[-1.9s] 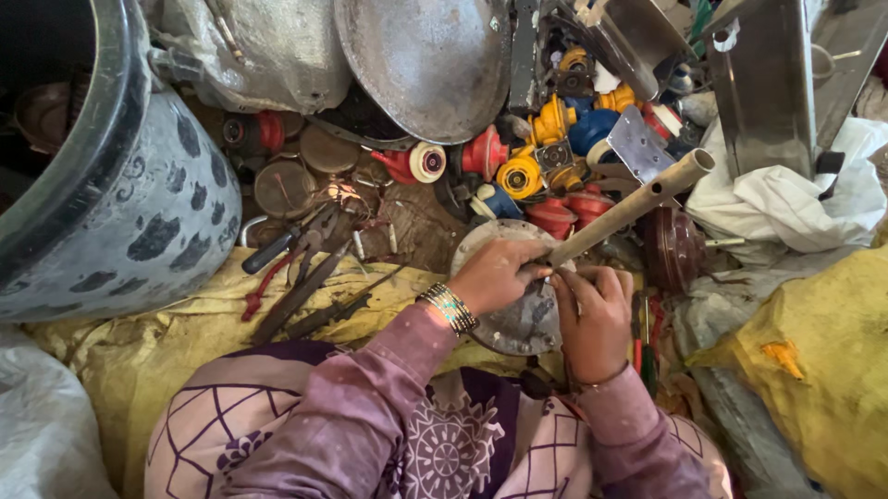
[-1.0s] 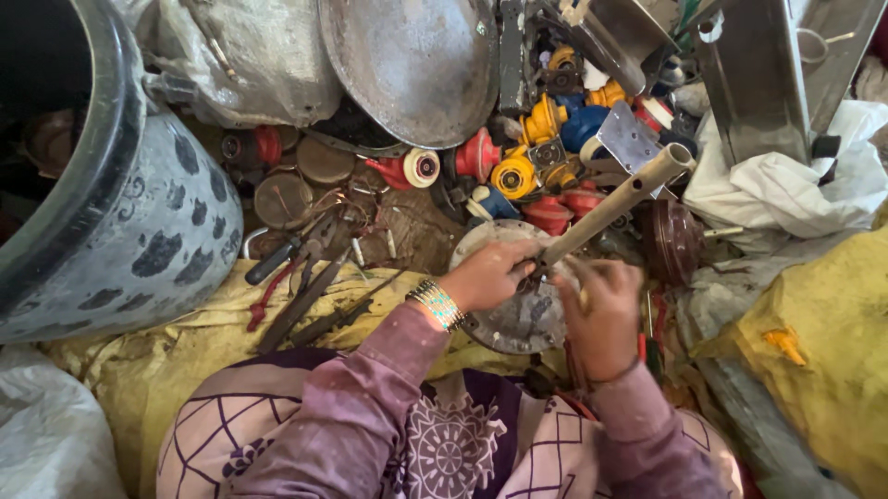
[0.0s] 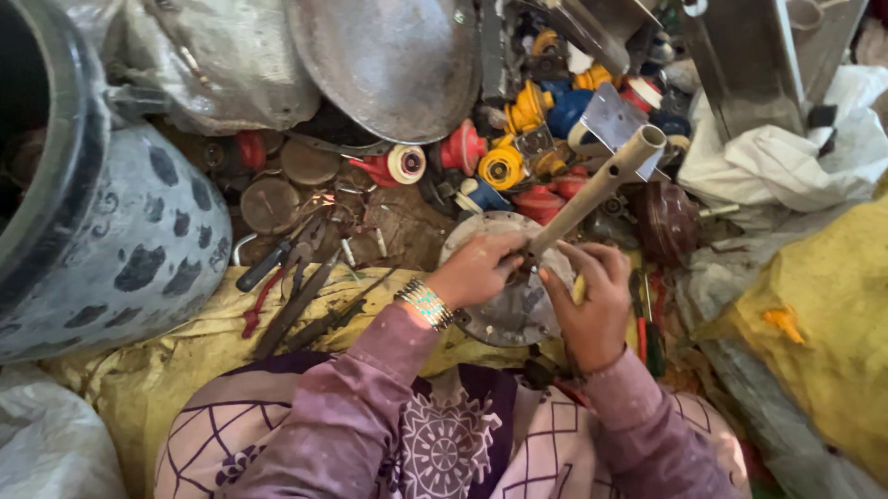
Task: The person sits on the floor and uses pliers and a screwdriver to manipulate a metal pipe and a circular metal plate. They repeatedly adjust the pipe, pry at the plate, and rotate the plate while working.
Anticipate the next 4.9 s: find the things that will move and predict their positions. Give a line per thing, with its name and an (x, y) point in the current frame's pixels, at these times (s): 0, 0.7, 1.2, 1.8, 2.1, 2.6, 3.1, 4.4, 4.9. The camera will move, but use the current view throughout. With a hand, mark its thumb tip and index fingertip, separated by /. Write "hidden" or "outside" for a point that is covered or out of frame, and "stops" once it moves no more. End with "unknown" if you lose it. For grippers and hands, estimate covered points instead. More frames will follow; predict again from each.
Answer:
long metal pipe: (594, 191) (558, 201) (531, 192) (520, 187) (525, 195) (515, 193) (525, 188) (514, 186) (517, 194)
left hand: (522, 261)/(530, 244) (515, 263)/(517, 246) (511, 262)/(519, 248) (509, 262)/(513, 248) (507, 262)/(511, 255) (506, 259)/(515, 249) (508, 259)/(523, 245) (503, 260)/(516, 249) (499, 262)/(517, 243)

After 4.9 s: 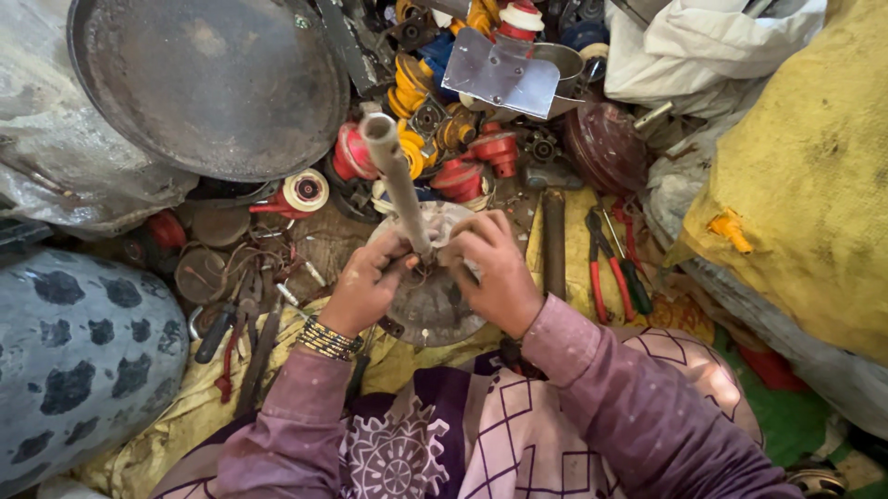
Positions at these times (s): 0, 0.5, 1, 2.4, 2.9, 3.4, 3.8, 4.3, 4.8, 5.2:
long metal pipe: (400, 189) (396, 197) (394, 192) (396, 189) (397, 186) (423, 176) (438, 172) (453, 169) (433, 168) (450, 159)
small metal ring clamp: (425, 266) (423, 266) (420, 268) (419, 270) (421, 266) (415, 270) (412, 277) stops
left hand: (410, 265)/(420, 238) (411, 262)/(419, 242) (409, 263)/(429, 229) (412, 261)/(418, 229) (412, 262)/(419, 232) (407, 256)/(410, 231) (407, 264)/(414, 240) (408, 263)/(412, 243) (398, 250)/(405, 225) (408, 262)/(420, 231)

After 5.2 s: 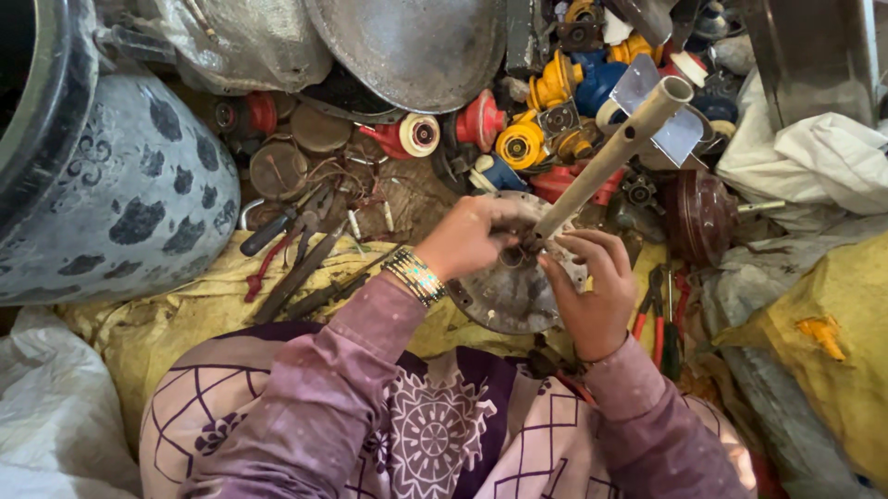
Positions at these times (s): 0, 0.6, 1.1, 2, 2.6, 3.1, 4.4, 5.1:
long metal pipe: (605, 164) (603, 175) (531, 156) (498, 179) (494, 188) (528, 130) (575, 131) (599, 142)
long red-handled screwdriver: hidden hidden (626, 333) (626, 333) hidden hidden hidden (623, 381)
small metal ring clamp: (518, 254) (517, 256) (511, 243) (498, 264) (510, 267) (510, 233) (526, 240) hidden
left hand: (513, 240)/(542, 216) (520, 244)/(525, 223) (507, 224)/(516, 214) (506, 223)/(521, 218) (471, 250)/(487, 227) (499, 245)/(509, 211) (537, 229)/(533, 218) (543, 225)/(543, 213)
right hand: (550, 255)/(564, 238) (563, 272)/(568, 252) (502, 319)/(552, 260) (565, 263)/(577, 250) (517, 279)/(529, 252) (528, 247)/(530, 227) (569, 317)/(586, 316) (632, 442)/(614, 415)

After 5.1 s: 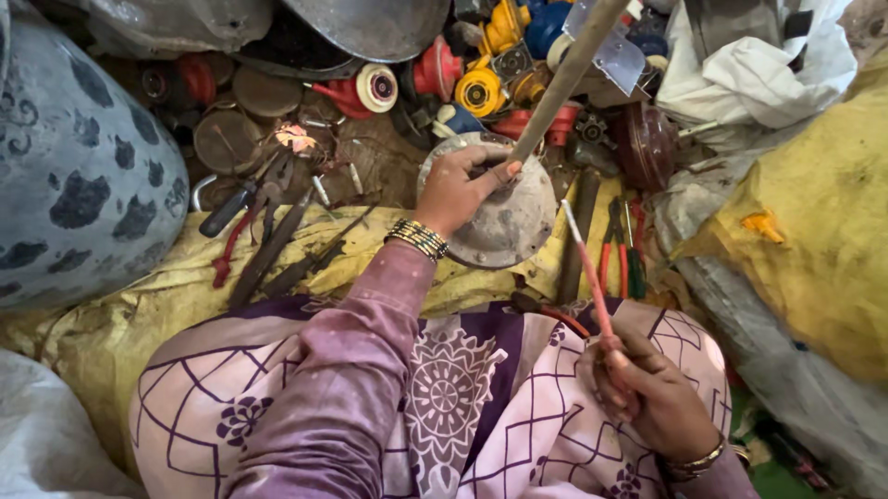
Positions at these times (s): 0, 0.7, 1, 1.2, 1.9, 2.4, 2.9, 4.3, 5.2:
long metal pipe: (561, 80) (583, 79) (582, 77) (584, 76) (586, 74) (594, 65) stops
long red-handled screwdriver: (598, 305) (553, 280) (552, 278) (552, 278) (555, 277) (566, 284) (579, 279) stops
right hand: (614, 354)/(594, 336) (575, 321)/(553, 300) (577, 319)/(556, 308) (579, 321)/(557, 308) (578, 319)/(554, 302) (604, 306)/(566, 311) (641, 303)/(603, 298) (669, 305)/(635, 288) (615, 321)/(623, 291)

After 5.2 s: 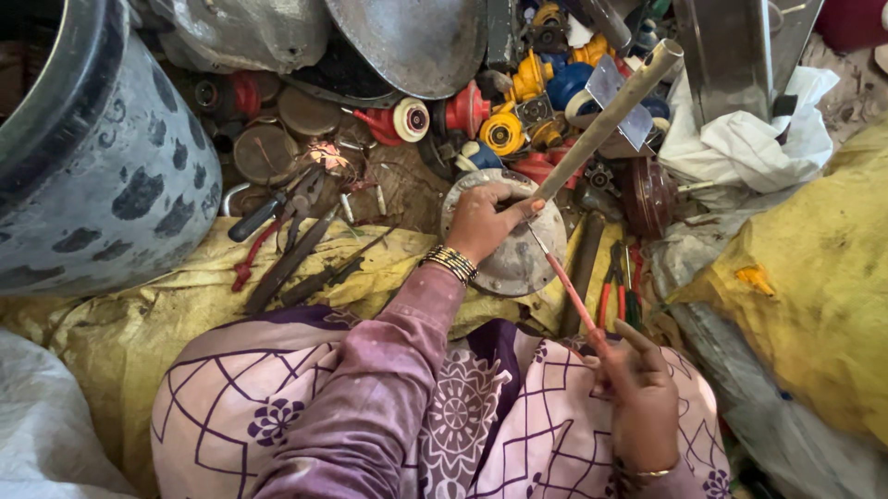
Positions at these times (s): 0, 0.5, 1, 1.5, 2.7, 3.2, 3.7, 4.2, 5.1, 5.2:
long metal pipe: (604, 128) (601, 126) (600, 125) (600, 126) (599, 130) (598, 138) (596, 132) (595, 129) (578, 140) (578, 143)
long red-handled screwdriver: (581, 310) (572, 315) (582, 308) (579, 309) (562, 316) (558, 347) (553, 389) stops
left hand: (540, 206)/(530, 196) (536, 206)/(527, 196) (534, 207)/(527, 198) (535, 206)/(527, 197) (534, 207)/(527, 199) (534, 214)/(527, 205) (533, 210)/(525, 200) (531, 207)/(523, 198) (501, 248)/(490, 222) (498, 244)/(491, 224)
right hand: (609, 355)/(617, 328) (616, 352)/(608, 331) (623, 347)/(625, 319) (617, 351)/(624, 325) (577, 354)/(565, 346) (664, 416)/(673, 383) (536, 237)/(534, 237) (526, 233)/(530, 232) (521, 234)/(531, 215) (521, 238)/(530, 220)

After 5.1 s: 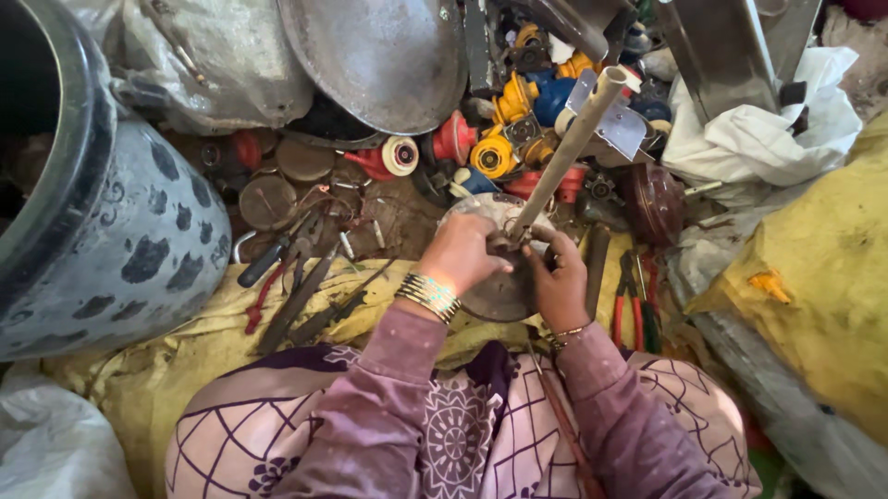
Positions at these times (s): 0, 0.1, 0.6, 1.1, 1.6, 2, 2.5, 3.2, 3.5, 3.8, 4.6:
circular metal plate: (499, 261) (499, 261) (499, 261) (499, 261) (499, 261) (499, 261) (499, 261) (499, 261) (499, 261) (500, 255) (505, 243)
small metal ring clamp: (506, 244) (507, 245) (520, 268) (544, 220) (502, 214) (512, 221) (568, 221) hidden hidden hidden hidden
left hand: (505, 266)/(492, 240) (502, 261)/(493, 242) (508, 296)/(501, 271) (484, 206)/(475, 204) (498, 220)/(497, 188) (486, 225)/(495, 212) (499, 234)/(514, 214) (487, 232)/(501, 224) (489, 238)/(491, 231) (487, 234)/(487, 233) (502, 241)/(474, 240)
right hand: (525, 249)/(534, 229) (526, 252)/(534, 234) (540, 268)/(534, 250) (556, 226)/(569, 223) (547, 221)/(547, 183) (536, 235)/(550, 207) (561, 229)/(559, 213) (558, 221)/(555, 196) (530, 254)/(555, 224) (495, 315)/(555, 227) (539, 284)/(551, 226)

